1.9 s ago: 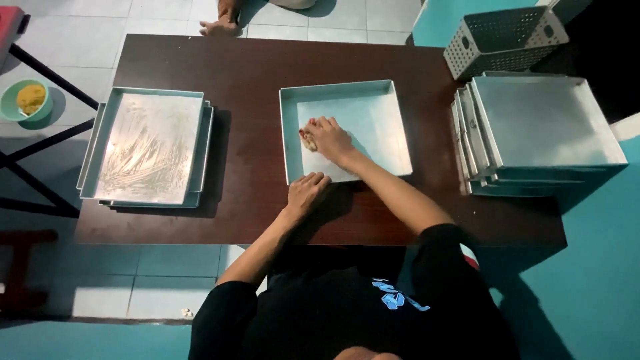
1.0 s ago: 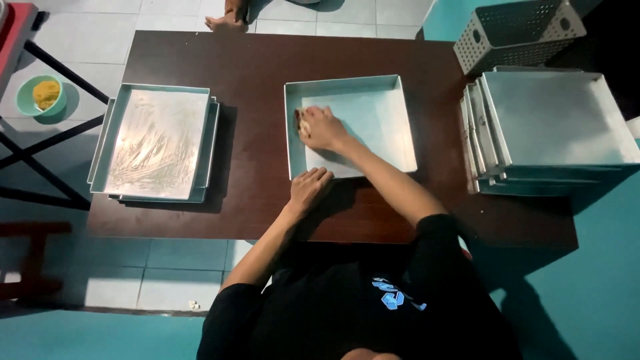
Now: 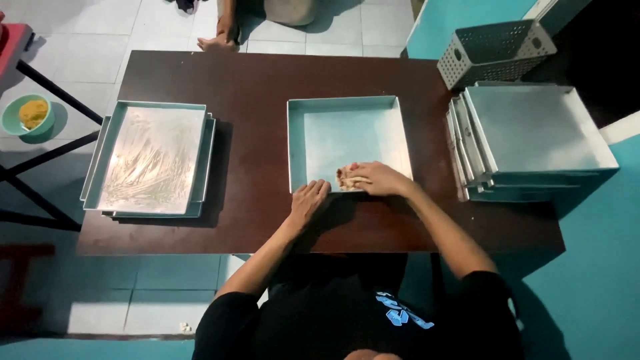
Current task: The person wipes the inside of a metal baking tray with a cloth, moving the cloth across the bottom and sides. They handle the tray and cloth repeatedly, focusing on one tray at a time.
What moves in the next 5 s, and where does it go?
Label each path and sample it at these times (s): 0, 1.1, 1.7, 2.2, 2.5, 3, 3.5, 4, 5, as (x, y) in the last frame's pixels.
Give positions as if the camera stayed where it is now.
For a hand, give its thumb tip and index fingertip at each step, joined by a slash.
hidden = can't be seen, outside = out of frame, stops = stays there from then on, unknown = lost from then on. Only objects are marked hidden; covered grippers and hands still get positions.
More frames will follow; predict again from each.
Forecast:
beige and red cloth: (349, 178) (302, 184) (340, 182) (307, 186) (305, 189) (309, 187) (366, 183) (317, 185) (315, 185)
left hand: (330, 194)/(326, 190) (313, 193)/(304, 171) (303, 189)/(304, 178) (299, 188)/(304, 178) (306, 193)/(301, 180) (305, 190)/(304, 179) (307, 191)/(298, 173) (302, 197)/(302, 184) (307, 191)/(306, 183)
right hand: (353, 186)/(344, 179) (301, 191)/(296, 182) (342, 189)/(344, 183) (312, 194)/(311, 185) (310, 196)/(307, 196) (302, 198)/(314, 193) (374, 184)/(377, 186) (316, 186)/(310, 188) (324, 191)/(322, 193)

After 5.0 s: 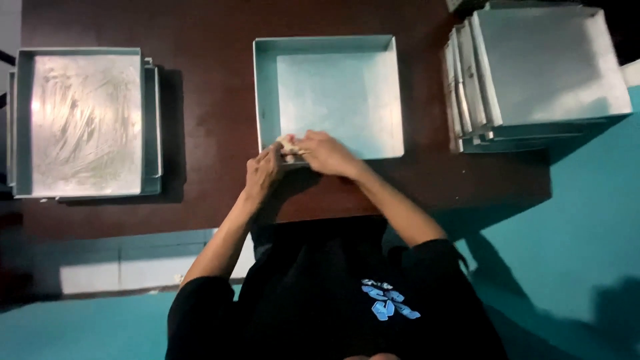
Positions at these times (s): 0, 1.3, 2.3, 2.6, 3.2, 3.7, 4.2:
beige and red cloth: (290, 148) (359, 141) (345, 75) (340, 58) (291, 60) (263, 100) (305, 144)
left hand: (282, 154)/(280, 145) (294, 162)/(286, 163) (295, 164)/(286, 170) (295, 165)/(287, 170) (291, 167)/(283, 169) (286, 161)/(279, 168) (288, 157)/(281, 163)
right hand: (302, 154)/(299, 156) (374, 150)/(372, 135) (361, 66)/(360, 60) (362, 54)/(356, 34) (299, 70)/(297, 54) (259, 119)/(266, 105) (305, 158)/(311, 147)

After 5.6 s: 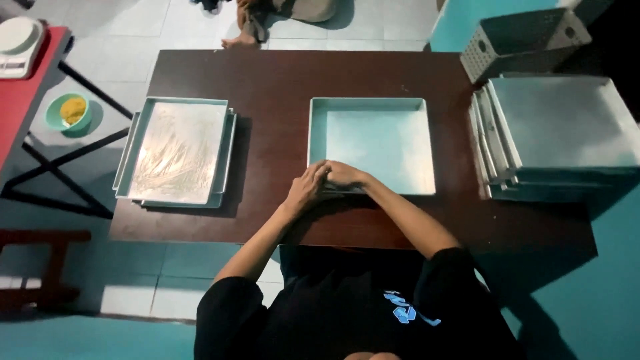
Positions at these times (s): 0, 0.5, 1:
beige and red cloth: (331, 186) (339, 177) (367, 143)
right hand: (322, 178)/(311, 183) (333, 155)/(328, 166) (380, 120)/(373, 112)

